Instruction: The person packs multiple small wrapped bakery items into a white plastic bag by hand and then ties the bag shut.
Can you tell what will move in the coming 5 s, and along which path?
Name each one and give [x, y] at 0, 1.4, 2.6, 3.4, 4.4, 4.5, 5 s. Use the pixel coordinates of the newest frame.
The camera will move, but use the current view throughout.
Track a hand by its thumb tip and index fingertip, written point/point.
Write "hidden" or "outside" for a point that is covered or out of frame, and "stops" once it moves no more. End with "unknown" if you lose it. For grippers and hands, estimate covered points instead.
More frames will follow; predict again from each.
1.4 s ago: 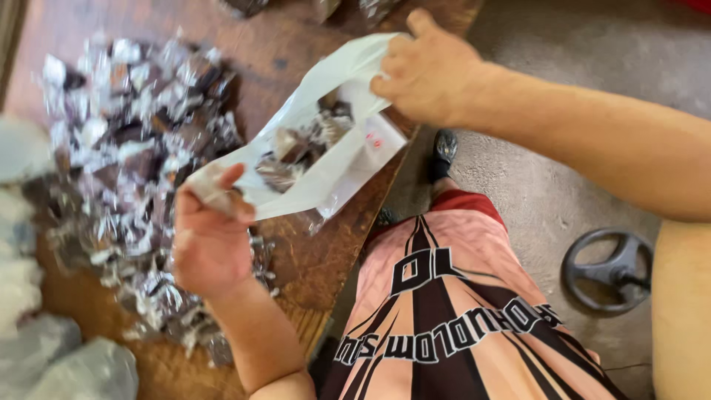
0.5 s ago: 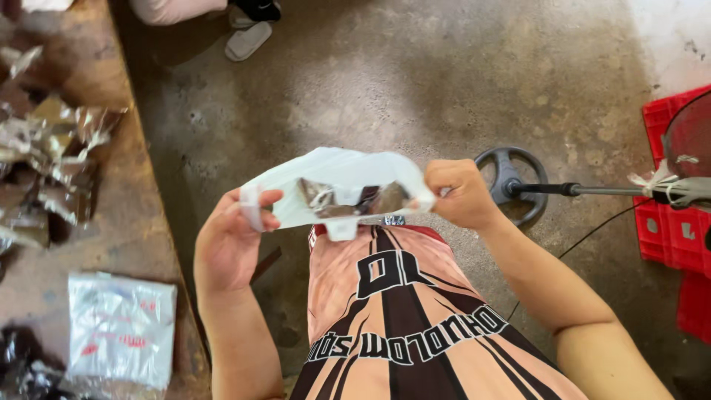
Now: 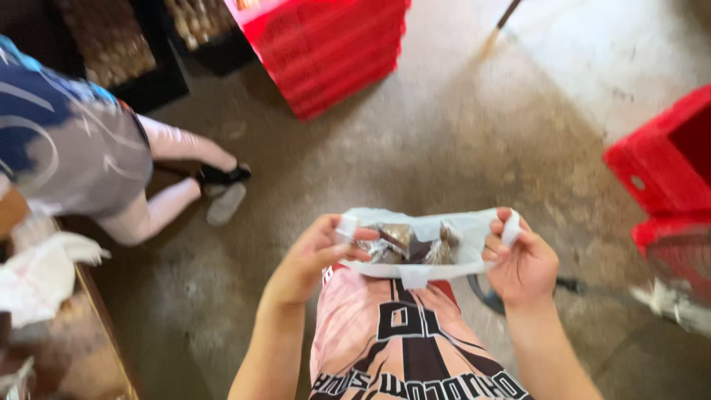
white plastic bag of pastries: [420, 244] outside outside outside outside outside outside
left hand: [346, 248]/[356, 225] outside outside outside outside outside outside
right hand: [526, 230]/[503, 211] outside outside outside outside outside outside

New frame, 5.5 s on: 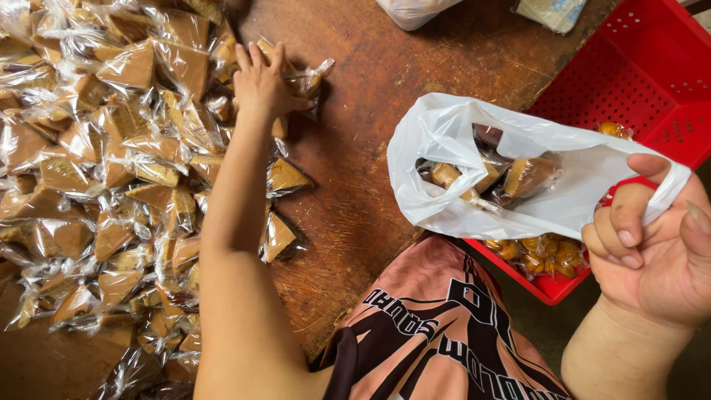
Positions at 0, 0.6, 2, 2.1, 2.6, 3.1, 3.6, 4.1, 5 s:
white plastic bag of pastries: [505, 169] [503, 173] [502, 168] [503, 167] [470, 167] [470, 165] [490, 160] [478, 166] [488, 165]
handful of wrapped cake wedges: [500, 178] [498, 179] [501, 181] [501, 181] [489, 176] [479, 178] hidden hidden hidden
handful of wrapped cake wedges: [289, 78] [312, 98] [329, 118] [329, 117] [345, 135] [328, 130] [462, 178] [487, 177] [504, 174]
left hand: [305, 110]/[277, 41] [327, 85]/[306, 56] [323, 121]/[292, 103] [320, 118]/[291, 92] [352, 148]/[358, 100] [327, 141]/[332, 103] [470, 163]/[486, 153] [295, 59]/[242, 16] [257, 80]/[233, 63]
right hand: [701, 224]/[639, 190] [691, 219]/[635, 192] [674, 194]/[631, 174] [677, 194]/[636, 177] [590, 274]/[543, 208] [673, 235]/[558, 185] [687, 240]/[584, 197] [669, 227]/[593, 198] [666, 222]/[603, 190]

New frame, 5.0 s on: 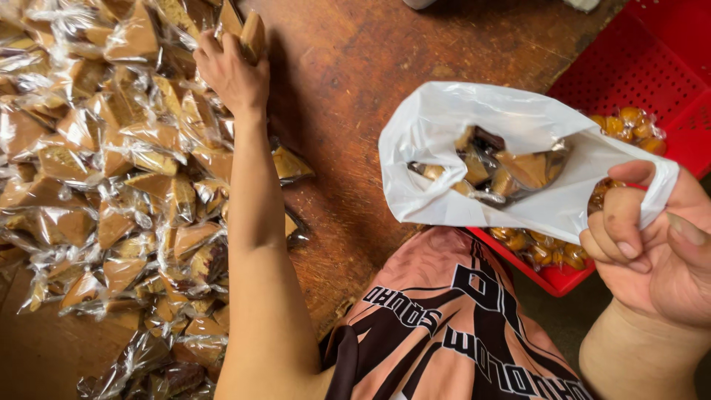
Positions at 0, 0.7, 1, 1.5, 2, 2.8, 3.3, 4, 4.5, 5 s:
white plastic bag of pastries: [500, 158] [557, 178] [521, 160] [483, 132] [473, 114] [453, 147] [462, 151] [441, 146] [444, 149] [448, 151]
handful of wrapped cake wedges: [244, 36] [500, 137] hidden hidden hidden hidden hidden hidden hidden hidden
left hand: [259, 61]/[233, 42] [490, 153]/[472, 110] [414, 171]/[367, 172] [452, 185]/[498, 167] [474, 228]/[571, 167] [424, 146]/[413, 139] [429, 177]/[447, 162] [452, 161]/[461, 125] [444, 184]/[446, 177] [441, 202]/[439, 174]
right hand: [695, 228]/[625, 189] outside/[646, 182] outside/[649, 151] [541, 157]/[538, 124] [451, 166]/[476, 107] [488, 203]/[504, 198] [520, 231]/[506, 222] [479, 138]/[475, 99] [476, 167]/[467, 148] [457, 223]/[466, 217]

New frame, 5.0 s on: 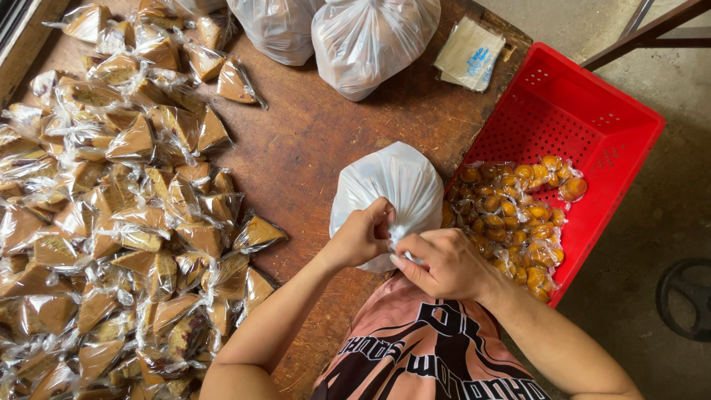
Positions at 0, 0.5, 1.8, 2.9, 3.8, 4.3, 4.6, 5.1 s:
white plastic bag of pastries: [387, 202] [391, 205] [410, 253] outside outside outside outside outside
left hand: [394, 247]/[388, 223] [342, 203]/[337, 184] [401, 210]/[403, 213] [673, 279]/[646, 268] outside outside outside outside
right hand: [398, 258]/[404, 252] [448, 204]/[439, 208] [484, 300]/[506, 311] outside outside outside outside outside

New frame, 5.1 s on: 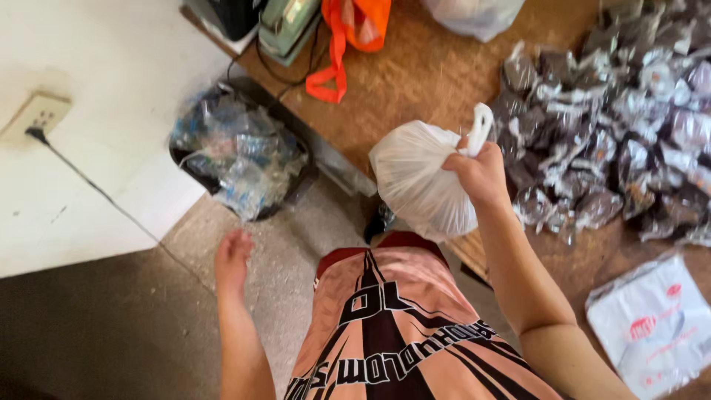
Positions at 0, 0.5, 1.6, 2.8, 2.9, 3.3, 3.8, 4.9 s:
white plastic bag of pastries: [428, 181] [429, 29] stops
printed pack of plastic bags: [655, 328] [655, 328] [655, 328] [618, 312] [626, 309] [623, 315] [621, 312] [655, 309]
left hand: [244, 239]/[242, 231] [343, 146]/[345, 148] [456, 198]/[451, 197] [571, 325]/[565, 311] [589, 320]/[583, 302] [627, 305]/[629, 309] [565, 314]/[582, 315] [575, 305]/[609, 302]
right hand: [448, 161]/[455, 155] [451, 32]/[455, 15] [578, 298]/[613, 311] [598, 348]/[601, 346] [604, 344]/[609, 343] [555, 339]/[565, 346] [527, 344]/[519, 347] outside

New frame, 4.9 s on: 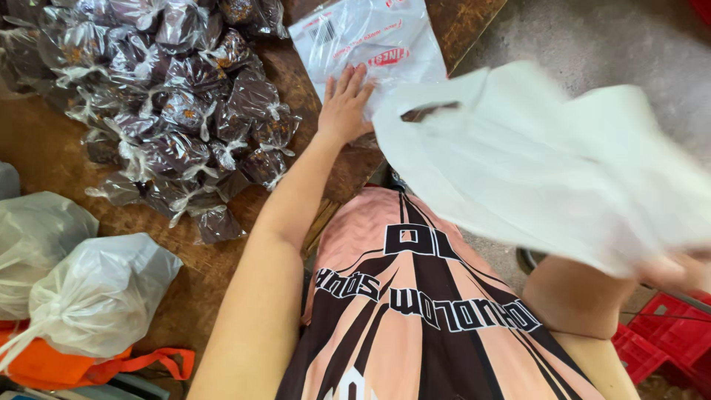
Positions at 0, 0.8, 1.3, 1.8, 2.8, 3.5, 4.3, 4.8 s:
printed pack of plastic bags: [369, 50] [358, 72] stops
empty white plastic bag: [544, 167] [547, 162] [495, 150] [386, 152] [398, 117] [427, 108] [381, 117] [378, 80]
left hand: [375, 122]/[371, 83] [419, 131]/[438, 123] [340, 151]/[345, 145] [371, 141]/[370, 141] [390, 173]/[380, 158] [333, 170]/[352, 171] [336, 134]/[332, 136] [300, 73]/[304, 67]
right hand: [552, 169]/[536, 162] [550, 98]/[539, 90] [585, 77]/[575, 66] [447, 119]/[443, 120] [395, 146]/[390, 140] [501, 71]/[506, 61] [459, 106]/[446, 101] [414, 147]/[421, 154]

